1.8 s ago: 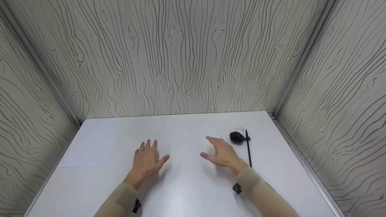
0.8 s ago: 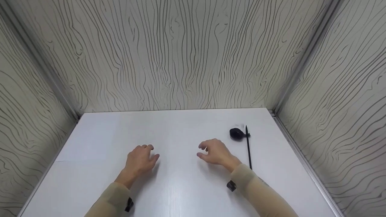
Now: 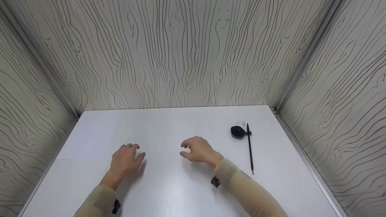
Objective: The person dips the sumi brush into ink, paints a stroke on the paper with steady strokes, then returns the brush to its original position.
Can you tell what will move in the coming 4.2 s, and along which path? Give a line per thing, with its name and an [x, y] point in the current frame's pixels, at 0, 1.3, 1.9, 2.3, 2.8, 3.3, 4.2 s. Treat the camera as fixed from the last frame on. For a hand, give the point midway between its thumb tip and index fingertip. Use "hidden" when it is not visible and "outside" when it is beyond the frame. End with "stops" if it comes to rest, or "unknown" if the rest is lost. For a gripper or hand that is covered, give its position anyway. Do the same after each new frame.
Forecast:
white sheet of paper: [92, 134] [92, 134] [92, 134] [92, 134] [90, 133] [91, 133] [102, 137]
left hand: [146, 156] [123, 160] [110, 159] [106, 159] [103, 161] [106, 161] [117, 164]
right hand: [186, 154] [160, 153] [151, 157] [141, 159] [138, 161] [136, 162] [136, 162]

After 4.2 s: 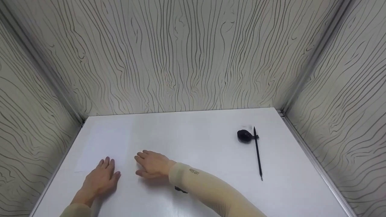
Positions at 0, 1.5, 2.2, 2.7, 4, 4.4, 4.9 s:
white sheet of paper: [107, 143] [133, 146] [144, 147] [151, 148] [173, 148] [181, 150] [192, 151]
left hand: [122, 171] [146, 174] [156, 178] [163, 181] [176, 186] [185, 189] unknown
right hand: [141, 169] [150, 178] [164, 179] [173, 180] [200, 188] [208, 188] [217, 188]

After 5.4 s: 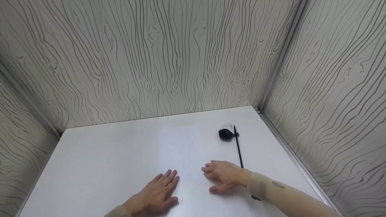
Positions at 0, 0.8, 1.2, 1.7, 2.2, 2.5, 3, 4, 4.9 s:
black sumi brush: [239, 150] [239, 150] [239, 150] [239, 150] [239, 150] [239, 149] [237, 149] [232, 138] [235, 114]
right hand: [213, 189] [217, 181] [227, 168] [241, 159] [246, 156] [244, 155] [242, 155] [236, 143] [239, 118]

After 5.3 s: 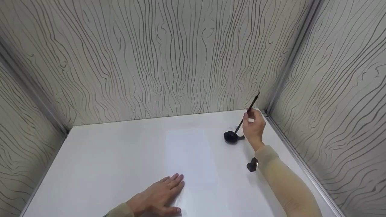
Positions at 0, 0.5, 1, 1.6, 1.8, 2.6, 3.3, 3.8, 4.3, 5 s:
black sumi brush: [247, 114] [248, 118] [250, 122] [247, 119] [244, 119] [244, 120] [250, 124] [248, 120] [239, 123] [251, 124]
right hand: [251, 117] [253, 122] [253, 126] [251, 122] [248, 122] [246, 126] [255, 127] [252, 124] [242, 129] [254, 128]

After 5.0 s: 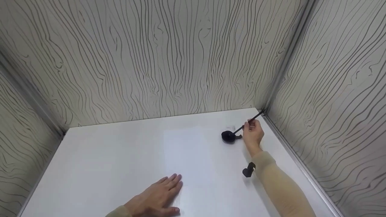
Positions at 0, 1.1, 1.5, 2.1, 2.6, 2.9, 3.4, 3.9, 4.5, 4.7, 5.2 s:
black sumi brush: [248, 123] [257, 119] [256, 120] [260, 122] [256, 123] [257, 124] [262, 121] [253, 116] [235, 115] [229, 116] [212, 121]
right hand: [252, 127] [261, 123] [259, 125] [264, 125] [260, 127] [261, 128] [266, 124] [256, 120] [239, 119] [232, 120] [215, 125]

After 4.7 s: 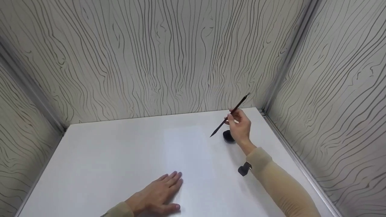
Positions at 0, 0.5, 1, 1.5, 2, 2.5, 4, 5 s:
black sumi brush: [230, 115] [213, 119] [201, 123] [193, 128] [187, 130] [186, 131] [196, 130] [204, 130]
right hand: [233, 118] [216, 123] [204, 127] [195, 131] [189, 133] [188, 135] [199, 135] [207, 134]

